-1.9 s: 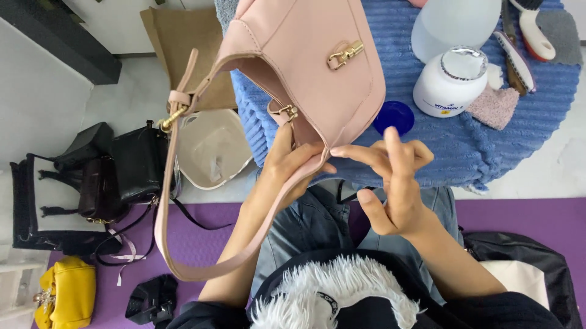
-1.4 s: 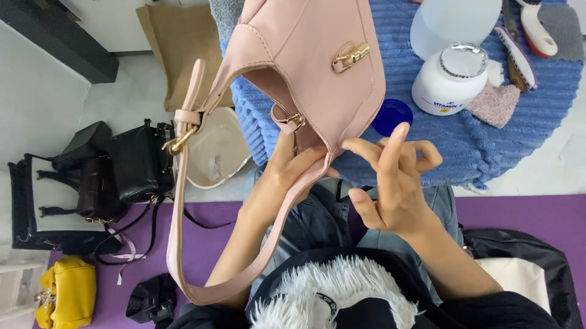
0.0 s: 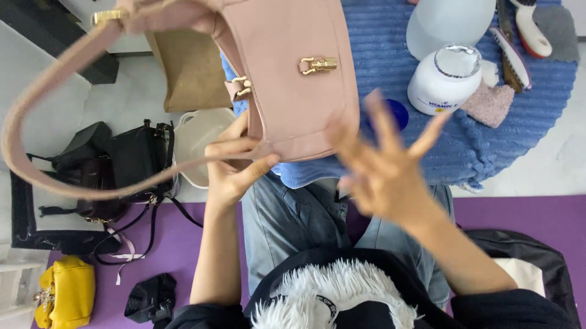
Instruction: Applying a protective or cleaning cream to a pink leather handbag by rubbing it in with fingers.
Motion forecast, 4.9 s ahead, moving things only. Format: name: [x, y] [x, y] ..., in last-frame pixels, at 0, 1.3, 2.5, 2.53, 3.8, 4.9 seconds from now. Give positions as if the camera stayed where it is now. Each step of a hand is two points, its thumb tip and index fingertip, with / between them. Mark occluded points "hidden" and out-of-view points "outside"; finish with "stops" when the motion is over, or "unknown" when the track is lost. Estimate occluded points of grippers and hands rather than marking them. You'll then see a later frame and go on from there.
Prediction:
pink leather handbag: [288, 73] [315, 81] [312, 78] [312, 78] stops
left hand: [277, 167]/[272, 153] [299, 181]/[281, 176] [283, 166]/[264, 162] [283, 166]/[264, 162] [289, 171]/[272, 164] [290, 171]/[269, 165]
right hand: [338, 179]/[328, 128] [306, 211]/[317, 141] [333, 181]/[343, 121] [329, 188]/[340, 129] [335, 145]/[351, 90] [396, 139]/[364, 120]

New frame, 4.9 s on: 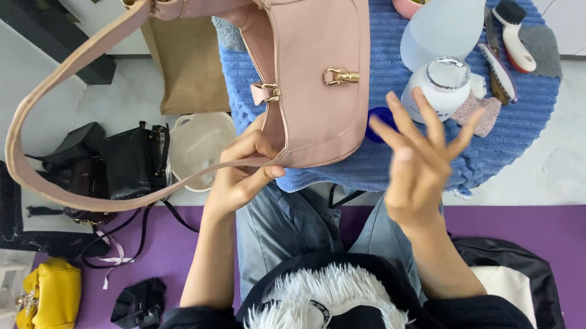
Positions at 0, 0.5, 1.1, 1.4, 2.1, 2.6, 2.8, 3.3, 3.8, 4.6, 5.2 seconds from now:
pink leather handbag: [313, 80] [318, 85] [322, 89] [334, 91] [327, 86] [302, 82] [299, 80] [310, 78] [301, 79] [296, 81] [301, 92]
left hand: [288, 174]/[268, 168] [292, 181]/[272, 172] [292, 184]/[274, 173] [294, 185]/[277, 177] [293, 176]/[275, 171] [285, 169]/[270, 169] [284, 164]/[270, 165] [302, 162]/[291, 167] [298, 157]/[288, 165] [291, 156]/[283, 162] [253, 171]/[242, 170]
right hand: [393, 146]/[362, 128] [342, 163]/[349, 117] [352, 144]/[355, 127] [356, 146]/[359, 136] [370, 184]/[341, 175] [319, 204]/[325, 160] [304, 201]/[318, 149] [308, 205]/[316, 150] [304, 192]/[320, 143] [323, 184]/[326, 138] [345, 177]/[330, 139]

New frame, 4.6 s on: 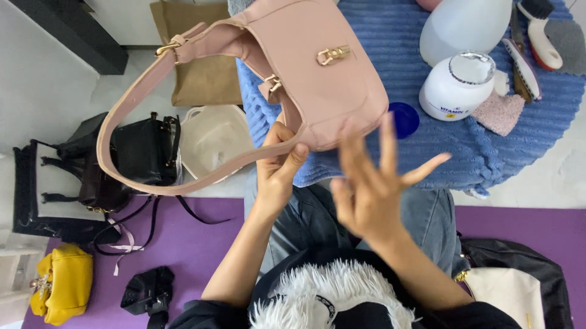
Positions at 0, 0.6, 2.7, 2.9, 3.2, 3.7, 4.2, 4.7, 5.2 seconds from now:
pink leather handbag: [311, 69] [316, 80] [332, 132] [340, 130] [357, 104] [364, 89] [361, 88] [359, 92] [360, 94]
left hand: [304, 147]/[295, 152] [266, 161]/[254, 160] [225, 161]/[237, 160] [232, 156]/[244, 155] [254, 136]/[259, 137] [276, 115]/[275, 120] [284, 120]/[281, 118] [303, 122]/[289, 122] [303, 124]/[287, 125]
right hand: [336, 176]/[340, 129] [359, 169]/[344, 129] [435, 223]/[374, 173] [442, 206]/[400, 132] [444, 182]/[406, 119] [446, 169]/[418, 115] [429, 181]/[398, 142] [430, 171]/[401, 123] [440, 172]/[405, 131]

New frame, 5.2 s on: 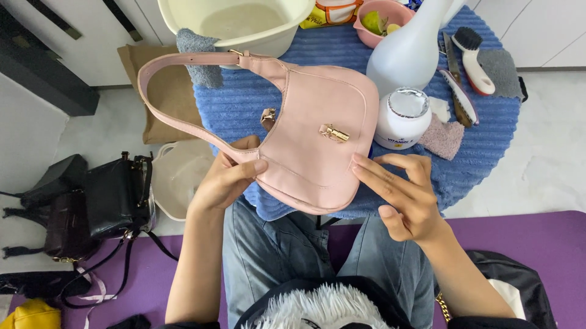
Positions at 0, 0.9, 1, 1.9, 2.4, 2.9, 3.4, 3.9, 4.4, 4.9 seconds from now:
pink leather handbag: [313, 133] [296, 151] [294, 151] [304, 147] [299, 97] [305, 91] [297, 94] [298, 93] [296, 96] [295, 102]
left hand: [264, 163]/[249, 165] [155, 280]/[179, 218] [180, 273]/[187, 235] [262, 195]/[241, 174] [264, 150]/[235, 139] [268, 149]/[237, 139] [265, 155]/[232, 145] [263, 155]/[233, 144] [263, 151]/[233, 146] [261, 152]/[233, 150]
right hand: [381, 204]/[350, 168] [351, 200]/[340, 160] [347, 200]/[340, 157] [317, 242]/[307, 183] [316, 199]/[297, 168] [298, 181]/[291, 123] [290, 159]/[286, 104] [281, 189]/[272, 121] [288, 208]/[282, 136] [298, 211]/[293, 147]

